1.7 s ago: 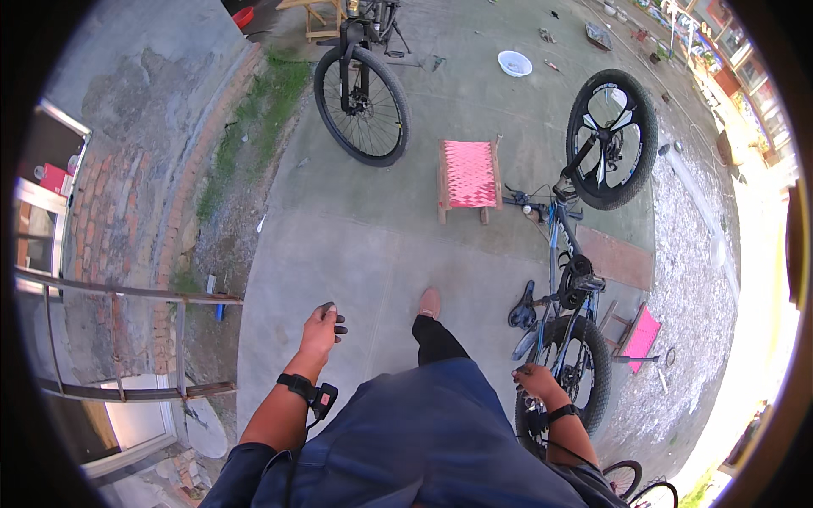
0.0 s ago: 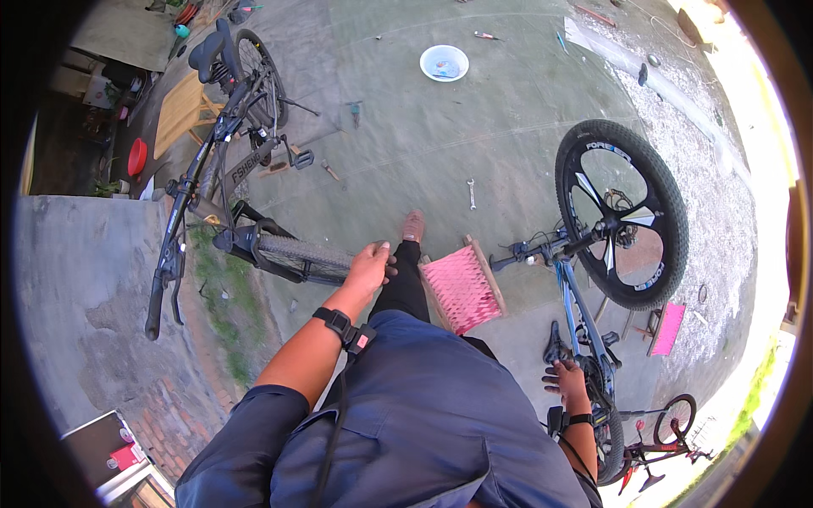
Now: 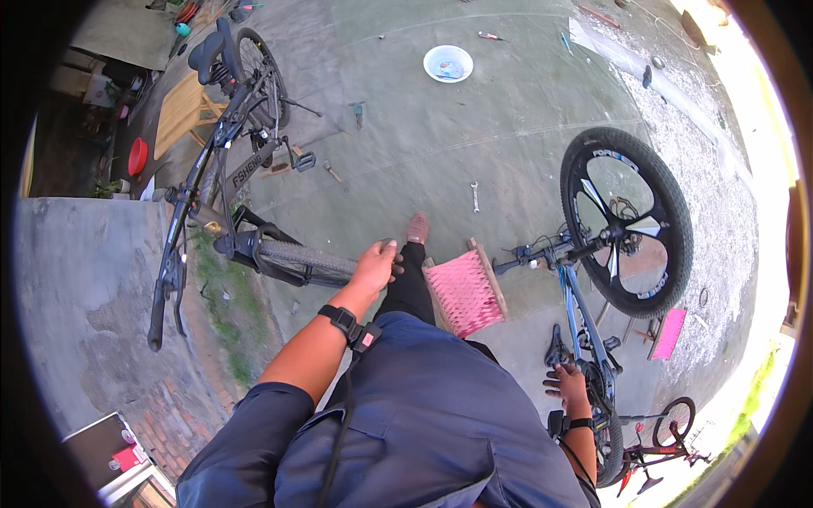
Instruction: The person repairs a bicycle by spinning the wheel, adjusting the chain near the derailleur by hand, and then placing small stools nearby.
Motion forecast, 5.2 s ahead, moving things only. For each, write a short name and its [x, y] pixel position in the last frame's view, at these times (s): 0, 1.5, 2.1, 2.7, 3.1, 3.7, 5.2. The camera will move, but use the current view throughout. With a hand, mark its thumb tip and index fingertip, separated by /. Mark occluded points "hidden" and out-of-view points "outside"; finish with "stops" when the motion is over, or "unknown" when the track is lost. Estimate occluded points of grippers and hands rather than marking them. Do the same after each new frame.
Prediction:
black hex key: [450, 75] [450, 75] [453, 86] [452, 60] [474, 44] [463, 120] [533, 308]
wooden folding stool with pink woven seat: [465, 292] [465, 292] [465, 292] [465, 292] [465, 292] [465, 292] [465, 390]
left hand: [392, 243]/[395, 245] [437, 49]/[434, 55] [455, 87]/[452, 90] [460, 60]/[457, 60] [485, 28]/[476, 31] [463, 114]/[449, 109] [541, 305]/[531, 301]
right hand: [558, 366]/[554, 369] [484, 89]/[481, 96] [483, 84]/[482, 88] [474, 78]/[475, 85] [477, 55]/[479, 54] [463, 122]/[467, 124] [442, 403]/[435, 405]

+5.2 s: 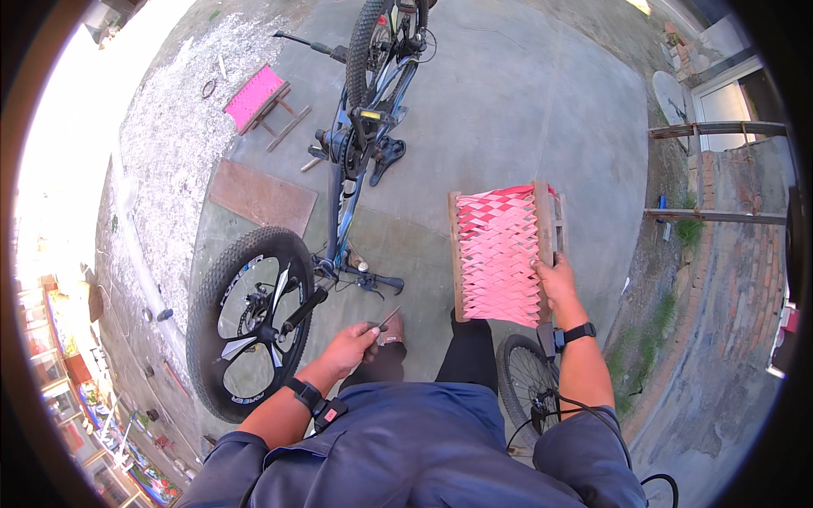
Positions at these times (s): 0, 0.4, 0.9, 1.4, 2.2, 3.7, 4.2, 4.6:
black hex key: [385, 319] [456, 212] [468, 92] [471, 81] [444, 107] [419, 106] [427, 108] [435, 97]
wooden folding stool with pink woven seat: [503, 255] [538, 189] [518, 95] [500, 93] [545, 142] hidden [509, 135] [509, 135]
left hand: [376, 329]/[384, 332] [449, 221]/[455, 227] [467, 111]/[475, 116] [477, 99]/[482, 100] [455, 121]/[457, 119] [430, 104]/[431, 100] [437, 108]/[436, 106] [443, 100]/[444, 98]
right hand: [534, 262]/[542, 254] [567, 181]/[574, 181] [535, 77]/[532, 67] [508, 81]/[495, 75] [553, 135]/[541, 146] [470, 70]/[452, 64] [419, 37]/[403, 25] [417, 35]/[406, 33]

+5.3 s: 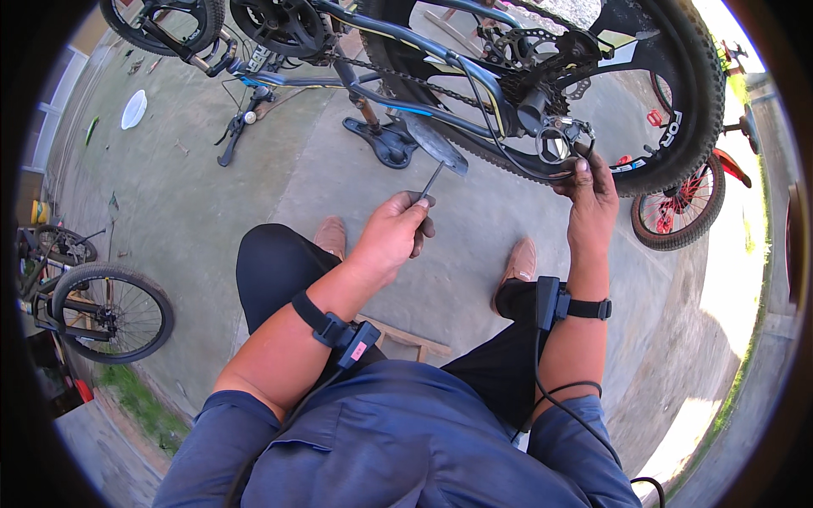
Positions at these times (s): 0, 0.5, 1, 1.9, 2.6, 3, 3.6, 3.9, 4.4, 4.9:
black hex key: [431, 182] [423, 166] [461, 89] [474, 72] [470, 70] [471, 71] [471, 71] [471, 71] [465, 76] [477, 76]
left hand: [424, 202]/[434, 208] [417, 188]/[429, 192] [463, 105]/[478, 107] [470, 98]/[480, 103] [455, 93]/[468, 94] [453, 92]/[468, 97] [452, 95]/[464, 98] [452, 93]/[462, 97] [444, 102]/[456, 109] [457, 105]/[465, 106]
right hand: [583, 160]/[576, 148] [584, 162]/[579, 149] [587, 172]/[582, 159] [587, 183]/[582, 167] stops

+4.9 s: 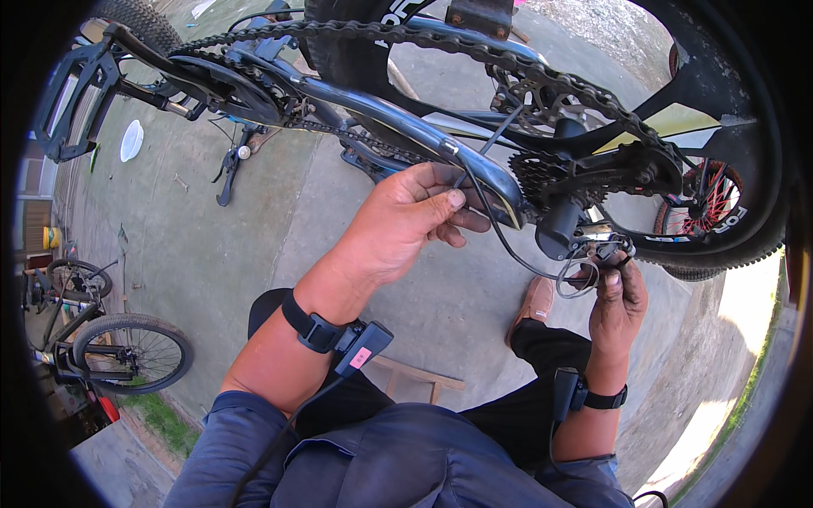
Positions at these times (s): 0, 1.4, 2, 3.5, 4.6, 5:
left hand: [462, 191]/[473, 185] [450, 196]/[451, 180] [442, 195]/[445, 181] [468, 198]/[470, 194] [474, 180]/[464, 179] [469, 173]/[463, 180]

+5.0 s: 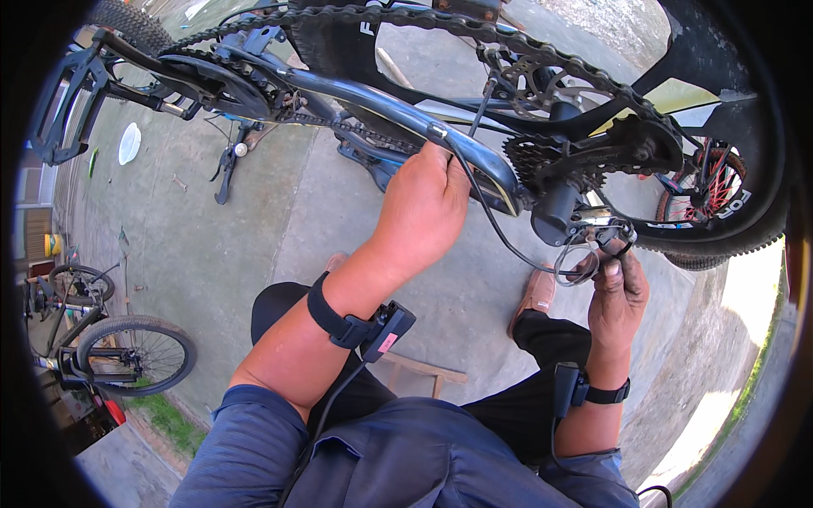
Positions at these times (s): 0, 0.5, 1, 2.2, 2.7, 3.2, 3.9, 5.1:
black hex key: [476, 119] [481, 123] [482, 120] [477, 129] [461, 134] [382, 137] [367, 186] [348, 223]
left hand: [463, 160]/[457, 168] [482, 151]/[475, 184] [480, 137]/[477, 177] [468, 174]/[469, 180] [430, 176]/[422, 173] [361, 136]/[367, 133] [352, 132]/[358, 123] [353, 188]/[361, 174]

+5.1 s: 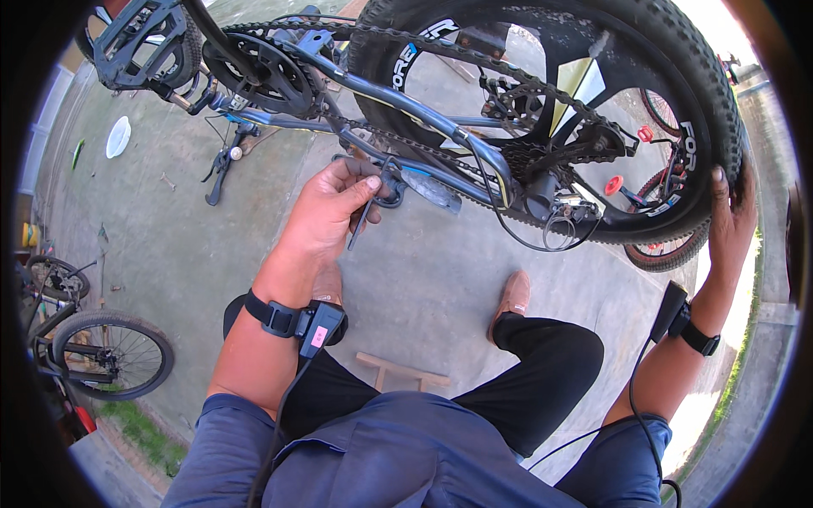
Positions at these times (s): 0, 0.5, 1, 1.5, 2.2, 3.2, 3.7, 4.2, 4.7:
black hex key: [365, 210] [402, 170] [401, 133] [420, 100] [447, 121] [435, 103] [424, 103] [439, 102] [439, 99]
left hand: [373, 179]/[377, 170] [405, 154]/[412, 131] [425, 122]/[430, 119] [443, 107]/[438, 103] [456, 126]/[446, 121] [458, 109]/[444, 110] [446, 107]/[439, 107] [459, 110]/[450, 103] [456, 98]/[451, 106]
right hand: [719, 165]/[735, 146] [718, 162]/[734, 145] [711, 181]/[722, 167] [708, 192]/[718, 183] [712, 199]/[718, 191] stops

